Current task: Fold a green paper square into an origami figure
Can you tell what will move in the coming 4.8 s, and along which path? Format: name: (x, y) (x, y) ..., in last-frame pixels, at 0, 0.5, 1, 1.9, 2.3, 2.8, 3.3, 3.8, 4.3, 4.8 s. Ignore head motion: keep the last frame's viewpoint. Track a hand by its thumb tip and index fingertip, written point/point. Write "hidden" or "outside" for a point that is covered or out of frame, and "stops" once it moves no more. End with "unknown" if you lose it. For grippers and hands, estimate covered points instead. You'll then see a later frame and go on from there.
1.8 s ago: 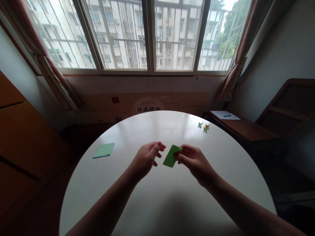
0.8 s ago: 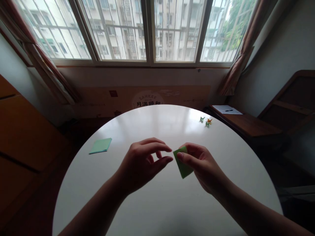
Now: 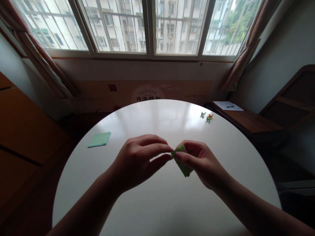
folded green paper: (183, 161) (184, 160) (185, 158) (186, 156) (184, 156) (183, 156) (183, 158) (180, 153) (175, 159) (172, 155)
left hand: (172, 156)/(174, 155) (172, 157)/(176, 154) (172, 158)/(175, 154) (176, 155)/(175, 155) (176, 153)/(173, 155) (176, 153)/(173, 156) (176, 155)/(173, 156) (173, 149)/(169, 152) (173, 149)/(172, 151) (169, 144)/(168, 147)
right hand: (174, 155)/(177, 161) (175, 155)/(177, 162) (175, 154)/(179, 160) (181, 148)/(184, 152) (180, 146)/(183, 149) (180, 147)/(183, 149) (180, 146)/(181, 149) (177, 144)/(178, 146) (172, 151)/(175, 154) (173, 153)/(177, 156)

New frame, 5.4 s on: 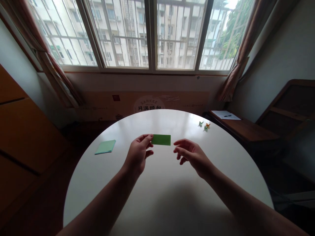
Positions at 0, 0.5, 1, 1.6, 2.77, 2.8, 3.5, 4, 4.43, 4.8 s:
folded green paper: (161, 140) (177, 145) (171, 153) (171, 151) (174, 167) (172, 165) (171, 152) (170, 162) stops
left hand: (155, 134)/(152, 137) (172, 151)/(170, 154) (170, 151)/(168, 153) (166, 150)/(164, 151) (174, 160)/(172, 162) (173, 159)/(171, 160) (168, 147)/(165, 150) (173, 157)/(170, 158) (171, 159)/(170, 159) (170, 163)/(169, 164)
right hand: (175, 149)/(174, 147) (179, 143)/(180, 146) (173, 152)/(174, 152) (173, 155)/(173, 156) (175, 163)/(176, 166) (175, 163)/(176, 166) (174, 151)/(174, 152) (171, 155)/(172, 157) (171, 158)/(172, 159) (171, 159)/(171, 161)

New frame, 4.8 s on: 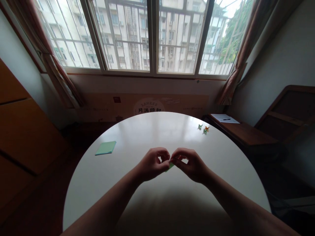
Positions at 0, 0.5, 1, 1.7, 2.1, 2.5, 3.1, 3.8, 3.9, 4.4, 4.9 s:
folded green paper: (171, 163) (172, 161) (174, 151) (173, 159) (172, 163) (169, 159) (171, 152) (169, 163) (170, 162) (170, 161) (173, 152)
left hand: (170, 164)/(169, 165) (166, 162)/(166, 164) (170, 153)/(167, 152) (171, 155)/(170, 158) (170, 156)/(169, 159) (167, 152)/(164, 155) (168, 150)/(165, 152) (171, 160)/(169, 160) (171, 161)/(169, 162) (164, 161)/(164, 162) (164, 150)/(163, 150)
right hand: (171, 161)/(171, 163) (174, 155)/(175, 156) (180, 145)/(180, 146) (173, 155)/(173, 156) (174, 161)/(172, 162) (181, 163)/(178, 164) (176, 150)/(177, 153) (171, 159)/(171, 161) (171, 159)/(171, 161) (173, 156)/(174, 158) (179, 146)/(178, 149)

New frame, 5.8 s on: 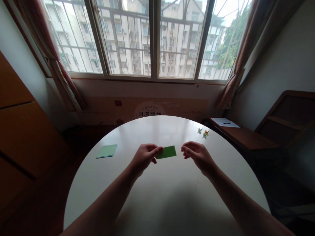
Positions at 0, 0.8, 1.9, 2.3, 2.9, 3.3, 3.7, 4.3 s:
folded green paper: (166, 152) (176, 160) (183, 160) (183, 162) (180, 170) (182, 167) (182, 167) (181, 164)
left hand: (166, 149)/(162, 155) (172, 152)/(171, 157) (179, 171)/(178, 176) (174, 164)/(175, 165) (171, 164)/(175, 160) (172, 164)/(176, 161) (173, 163)/(176, 161) (174, 162)/(173, 161)
right hand: (180, 149)/(180, 150) (177, 158)/(179, 162) (181, 149)/(184, 158) (179, 154)/(179, 159) (175, 163)/(173, 167) (174, 161)/(176, 167) (175, 161)/(174, 166) (176, 160)/(173, 161)

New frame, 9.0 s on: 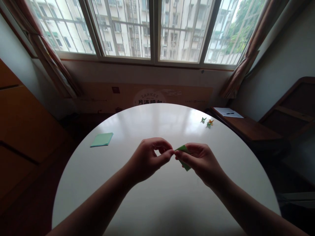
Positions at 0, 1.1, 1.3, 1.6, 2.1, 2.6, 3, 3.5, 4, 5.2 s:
folded green paper: (184, 157) (170, 146) (168, 145) (168, 149) (166, 150) (168, 145) (165, 148) (165, 147) stops
left hand: (174, 152)/(173, 156) (163, 139)/(162, 143) (162, 139)/(161, 143) (166, 145)/(165, 148) (164, 145)/(162, 152) (157, 141)/(156, 139) (162, 144)/(160, 139) (159, 142)/(155, 137) unknown
right hand: (174, 156)/(175, 159) (177, 144)/(177, 146) (179, 142)/(178, 144) (176, 145)/(176, 147) (169, 149)/(172, 150) (171, 143)/(171, 143) (169, 147)/(169, 144) (169, 144)/(169, 141) stops

